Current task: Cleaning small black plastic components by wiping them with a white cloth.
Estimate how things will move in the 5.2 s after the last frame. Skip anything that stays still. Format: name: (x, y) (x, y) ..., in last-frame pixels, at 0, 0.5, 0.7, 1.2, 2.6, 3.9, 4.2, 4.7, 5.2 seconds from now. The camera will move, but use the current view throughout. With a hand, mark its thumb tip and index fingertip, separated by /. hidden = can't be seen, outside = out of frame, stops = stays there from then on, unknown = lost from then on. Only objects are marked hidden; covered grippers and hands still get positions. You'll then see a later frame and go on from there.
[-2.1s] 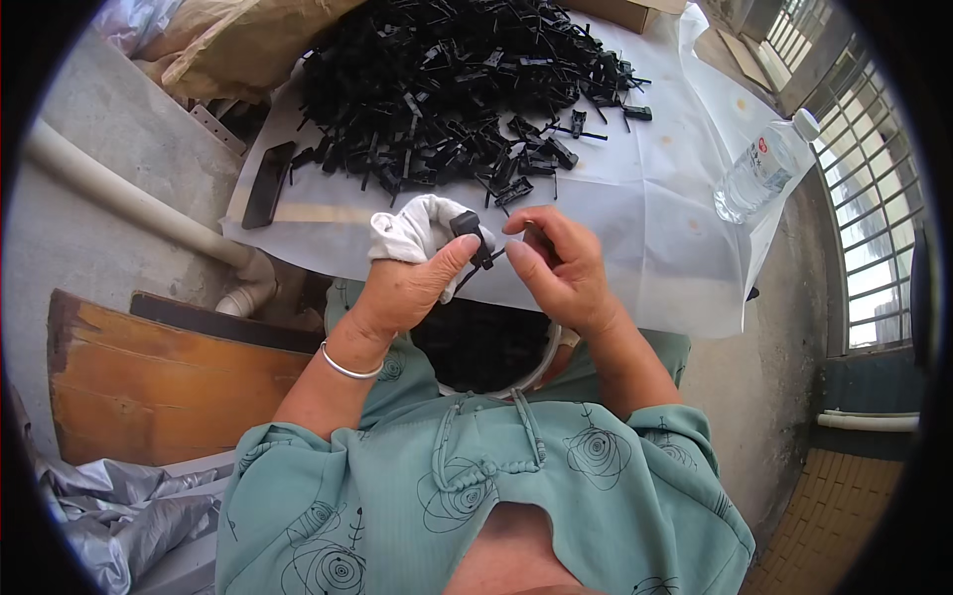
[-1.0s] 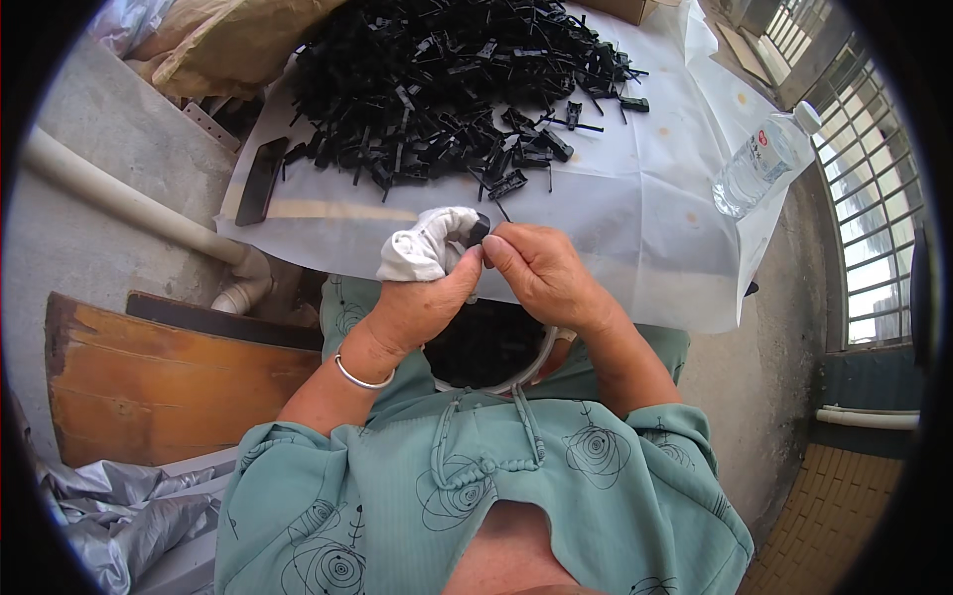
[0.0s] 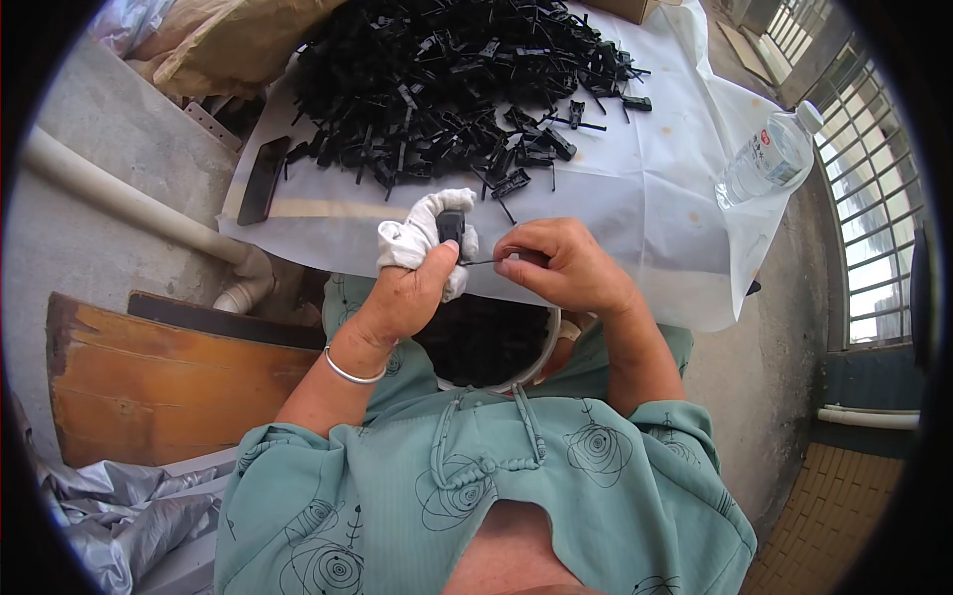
small black plastic component: (450, 229) (467, 244) (467, 246) (459, 258) hidden hidden hidden hidden hidden
small black plastic component: (509, 183) (509, 183) (509, 183) (509, 183) (453, 218) hidden hidden hidden hidden
small black plastic component: hidden hidden hidden hidden (499, 162) (502, 163) (456, 210) (474, 227) (459, 232)
left hand: (454, 243)/(469, 201) (462, 249)/(480, 216) (473, 266)/(488, 227) (462, 269)/(464, 236) (467, 233)/(461, 202) (451, 252)/(450, 228) (461, 226)/(451, 196) (472, 244)/(474, 214) (461, 244)/(461, 213)
right hand: (501, 257)/(500, 250) (494, 269)/(497, 263) (484, 256)/(496, 260) (471, 256)/(485, 260) (488, 238)/(488, 246) (492, 186)/(510, 194) (468, 258)/(485, 266) (483, 230)/(493, 245) (466, 226)/(467, 250)

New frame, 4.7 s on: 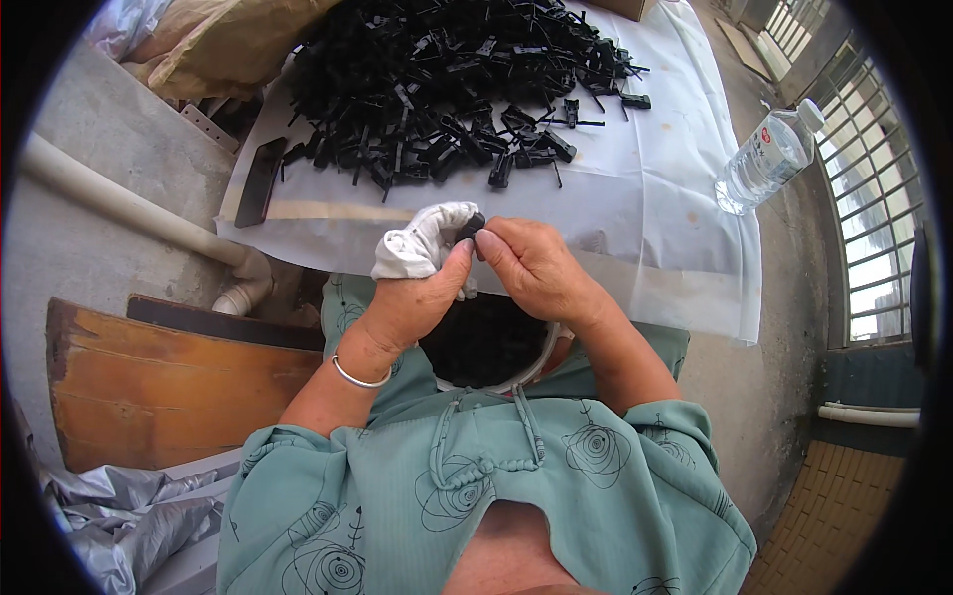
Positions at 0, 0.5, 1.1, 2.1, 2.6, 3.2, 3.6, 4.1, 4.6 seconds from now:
small black plastic component: (471, 229) (456, 235) (449, 226) (449, 239) (452, 244) hidden hidden hidden hidden
small black plastic component: hidden hidden hidden hidden hidden hidden hidden (557, 154) (483, 254)
left hand: (469, 246)/(471, 216) (458, 246)/(458, 215) (458, 237)/(451, 204) (457, 253)/(465, 226) (458, 263)/(465, 229) (451, 261)/(461, 234) (447, 243)/(454, 222) (453, 219)/(458, 195) (462, 259)/(469, 227)
right hand: (480, 232)/(490, 247) (463, 227)/(464, 252) (473, 236)/(477, 249) (468, 243)/(479, 258) (461, 248)/(467, 269) (501, 192)/(519, 185) (492, 184)/(518, 181) (540, 159)/(562, 164) (472, 262)/(492, 257)

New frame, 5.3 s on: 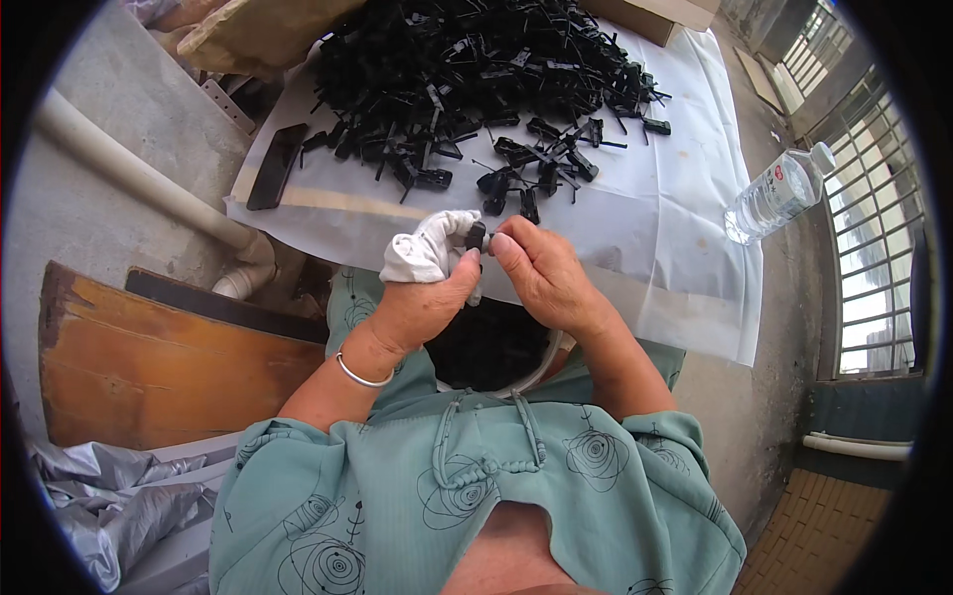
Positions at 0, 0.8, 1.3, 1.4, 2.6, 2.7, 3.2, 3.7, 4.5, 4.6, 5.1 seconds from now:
small black plastic component: (529, 205) (529, 205) (529, 205) (529, 205) (571, 197) (581, 189) (500, 264) (500, 239) (455, 219) (453, 216) (469, 240)
left hand: (480, 259)/(482, 224) (468, 242)/(479, 210) (481, 254)/(491, 231) (480, 257)/(491, 234) (487, 258)/(501, 244) (490, 273)/(508, 260) (499, 273)/(508, 237) (493, 257)/(496, 225) (467, 235)/(467, 204) (459, 227)/(466, 197) (476, 255)/(488, 228)
right hand: (491, 240)/(502, 250) (496, 254)/(498, 238) (488, 248)/(495, 261) (484, 247)/(491, 263) (556, 207)/(583, 205) (566, 195)/(593, 198) (499, 254)/(515, 255) (508, 231)/(518, 240) (492, 249)/(493, 246) (495, 254)/(497, 243) (490, 250)/(496, 260)

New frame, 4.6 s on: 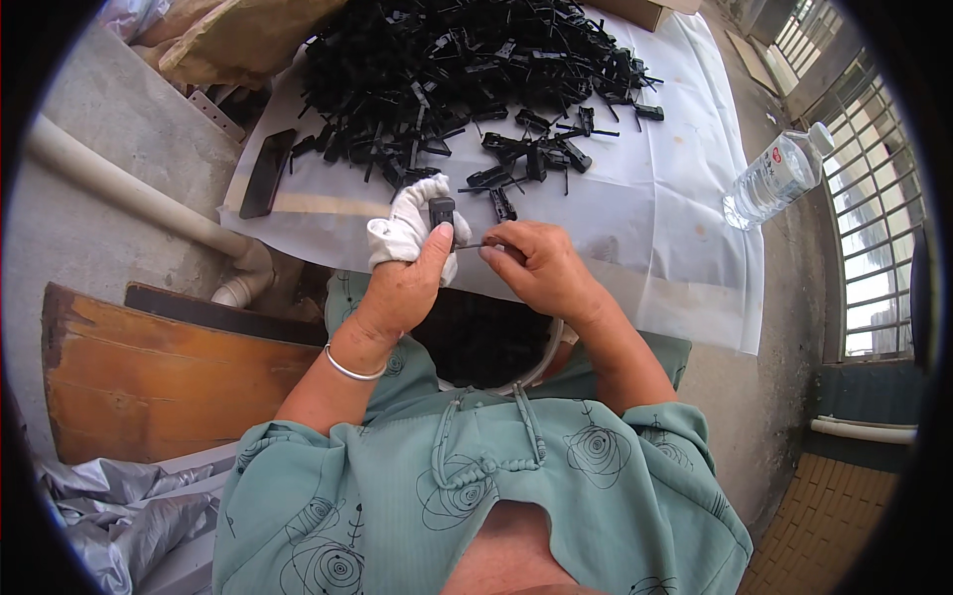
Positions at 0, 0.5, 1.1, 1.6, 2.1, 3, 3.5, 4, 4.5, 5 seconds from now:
small black plastic component: (441, 214) (458, 238) hidden hidden hidden hidden hidden hidden hidden hidden
small black plastic component: (503, 205) (503, 205) (503, 205) (512, 263) (480, 246) (469, 241) (439, 222) (460, 241) (452, 243) hidden
small black plastic component: (485, 177) (485, 177) (485, 177) (485, 177) (485, 177) (485, 177) (485, 177) (485, 177) (485, 177) (485, 213)
left hand: (447, 225)/(453, 194) (467, 253)/(477, 224) (460, 257)/(467, 225) (489, 284)/(493, 266) (476, 255)/(480, 224) (473, 256)/(470, 227) (449, 233)/(447, 206) (461, 256)/(474, 227) (454, 258)/(463, 231) (444, 243)/(462, 213)
right hand: (487, 250)/(488, 238) (480, 247)/(487, 257) (497, 224)/(522, 221) (505, 284)/(514, 269) (483, 232)/(503, 231) (478, 238)/(482, 263) (480, 253)/(481, 249) (469, 249)/(478, 250) (458, 249)/(466, 263) (523, 206)/(537, 209)

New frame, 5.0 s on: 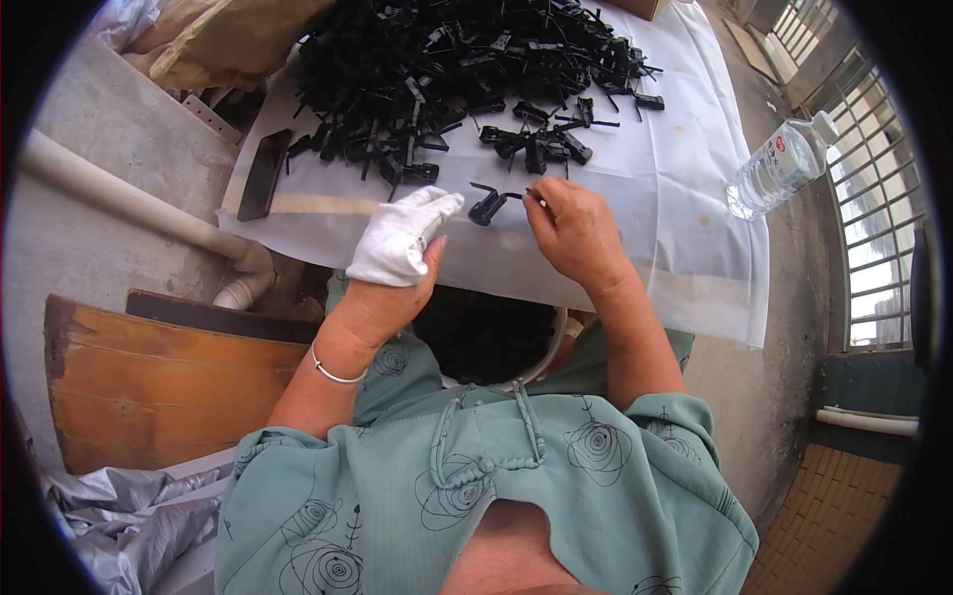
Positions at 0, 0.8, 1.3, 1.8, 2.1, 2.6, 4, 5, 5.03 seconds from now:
small black plastic component: (485, 208) (486, 236) (472, 235) (443, 217) (465, 234) (470, 237) hidden hidden hidden
small black plastic component: (535, 158) (535, 158) (535, 158) (535, 158) (535, 158) (535, 158) (473, 216) (469, 228) (467, 229)
left hand: (444, 240)/(462, 209) (475, 239)/(479, 215) (472, 249)/(473, 220) (455, 227)/(457, 192) (472, 247)/(484, 214) (471, 252)/(481, 222) (463, 205)/(483, 208) (474, 243)/(470, 210) (473, 243)/(469, 211)
right hand: (524, 201)/(539, 203) (481, 236)/(498, 234) (478, 235)/(479, 256) (488, 249)/(491, 245) (475, 245)/(491, 249) (473, 245)/(483, 261) (510, 226)/(489, 194) (473, 224)/(480, 244) (472, 225)/(478, 244)

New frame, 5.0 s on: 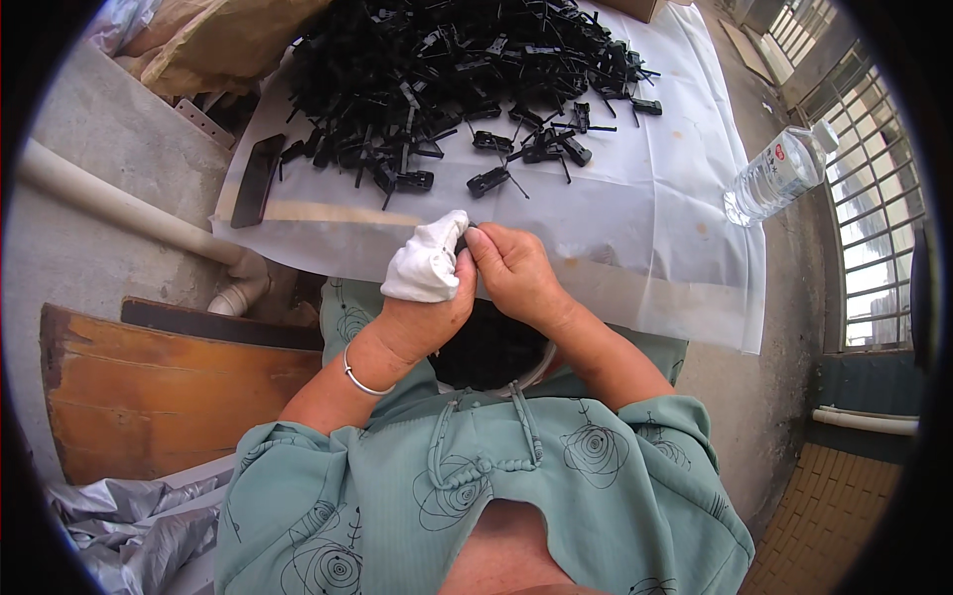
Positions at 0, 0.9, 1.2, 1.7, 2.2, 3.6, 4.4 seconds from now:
small black plastic component: (487, 181) (487, 181) (487, 181) (491, 200) (481, 254) (453, 220) (470, 241)
left hand: (469, 253)/(465, 220) (462, 243)/(473, 223) (458, 253)/(464, 230) (451, 253)/(467, 239) (482, 275)/(488, 241) (465, 234)/(456, 201) (478, 260)/(481, 227)
right hand: (468, 234)/(474, 253) (475, 245)/(481, 249) (460, 248)/(470, 258) (534, 192)/(540, 191) (494, 228)/(502, 237) (490, 242)/(493, 241) (479, 247)/(486, 255)

